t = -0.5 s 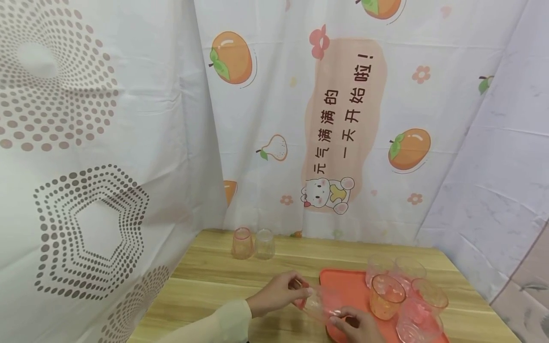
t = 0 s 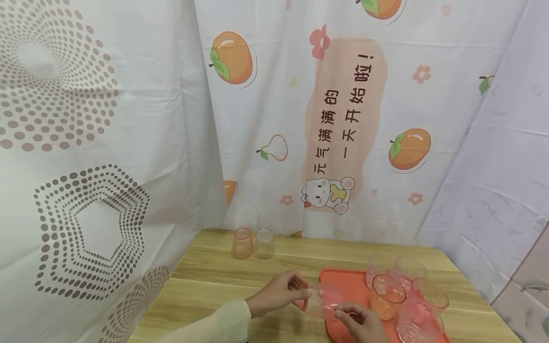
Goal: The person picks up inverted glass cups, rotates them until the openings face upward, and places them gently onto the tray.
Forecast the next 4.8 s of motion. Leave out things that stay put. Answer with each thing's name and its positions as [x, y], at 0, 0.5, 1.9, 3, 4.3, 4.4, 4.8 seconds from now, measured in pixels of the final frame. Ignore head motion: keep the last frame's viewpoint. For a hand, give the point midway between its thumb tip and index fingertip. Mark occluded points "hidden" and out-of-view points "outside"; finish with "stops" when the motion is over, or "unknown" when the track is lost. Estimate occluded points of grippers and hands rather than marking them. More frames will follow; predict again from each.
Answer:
pink translucent cup: [322, 302] [324, 303] [351, 269] stops
left hand: [306, 292] [307, 296] [321, 336] stops
right hand: [335, 314] [337, 312] [357, 280] [354, 278] [350, 277] [350, 280] [347, 297]

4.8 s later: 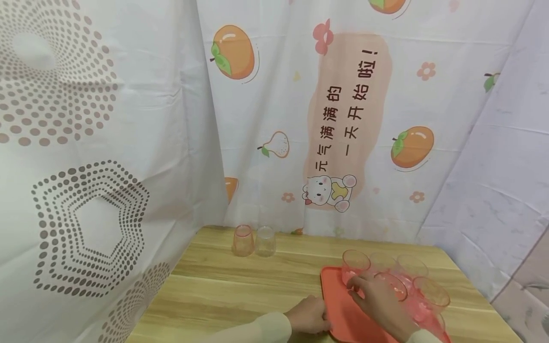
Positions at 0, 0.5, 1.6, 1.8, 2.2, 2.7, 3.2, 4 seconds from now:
left hand: [325, 334] [326, 334] [326, 335] [326, 335] [319, 327] [300, 295] [279, 267] [252, 243]
right hand: [348, 295] [342, 318] outside stops

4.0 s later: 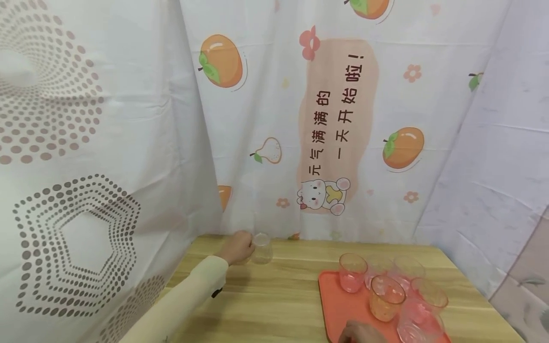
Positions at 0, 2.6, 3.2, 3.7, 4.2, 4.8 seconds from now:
pink translucent cup: hidden hidden hidden [238, 265] [244, 270] [250, 275]

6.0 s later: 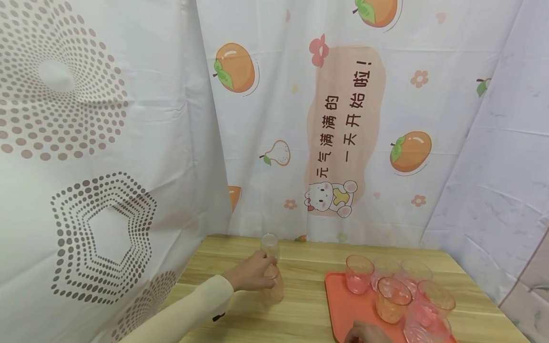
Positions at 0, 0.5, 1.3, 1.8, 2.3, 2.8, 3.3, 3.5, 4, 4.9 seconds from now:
pink translucent cup: [271, 284] [279, 292] [288, 297] [298, 297] [308, 302] [312, 301] [313, 298] [315, 299] [320, 298] [338, 289]
left hand: [274, 277] [282, 283] [291, 289] [294, 289] [297, 291] [297, 291] [297, 289] [298, 292] [304, 299] [311, 320]
right hand: outside outside outside [336, 342] [326, 335] [326, 330] [330, 316] [331, 314] [336, 311] [349, 304]

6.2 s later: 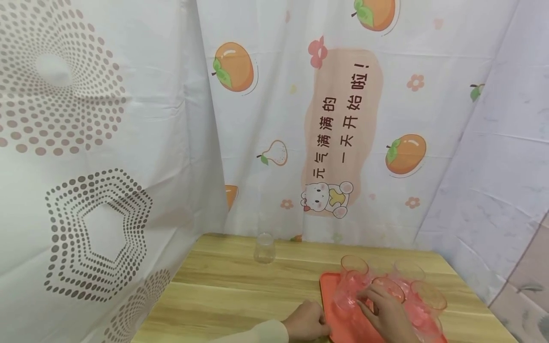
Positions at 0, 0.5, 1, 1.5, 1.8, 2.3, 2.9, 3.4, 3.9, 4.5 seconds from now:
left hand: [323, 338] [325, 339] [324, 338] [326, 339] [327, 339] [326, 339] [326, 339] [326, 338] [305, 307] [273, 259]
right hand: [357, 308] [357, 310] [352, 308] [353, 307] [349, 313] [345, 335] outside stops

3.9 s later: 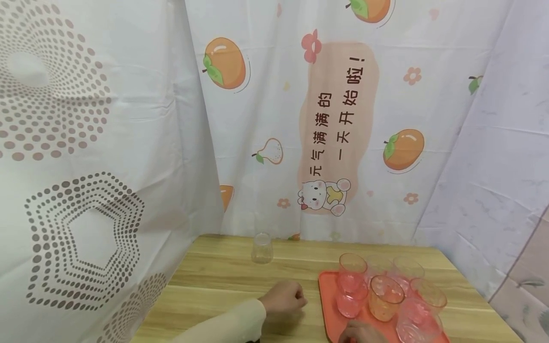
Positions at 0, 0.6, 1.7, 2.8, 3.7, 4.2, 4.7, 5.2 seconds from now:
clear colorless cup: [262, 249] [262, 249] [263, 246] [261, 246] [258, 255] [260, 260] [264, 268] [269, 279]
left hand: [303, 308] [270, 260] [260, 243] [258, 247] [257, 252] [260, 255] [265, 264] [270, 273]

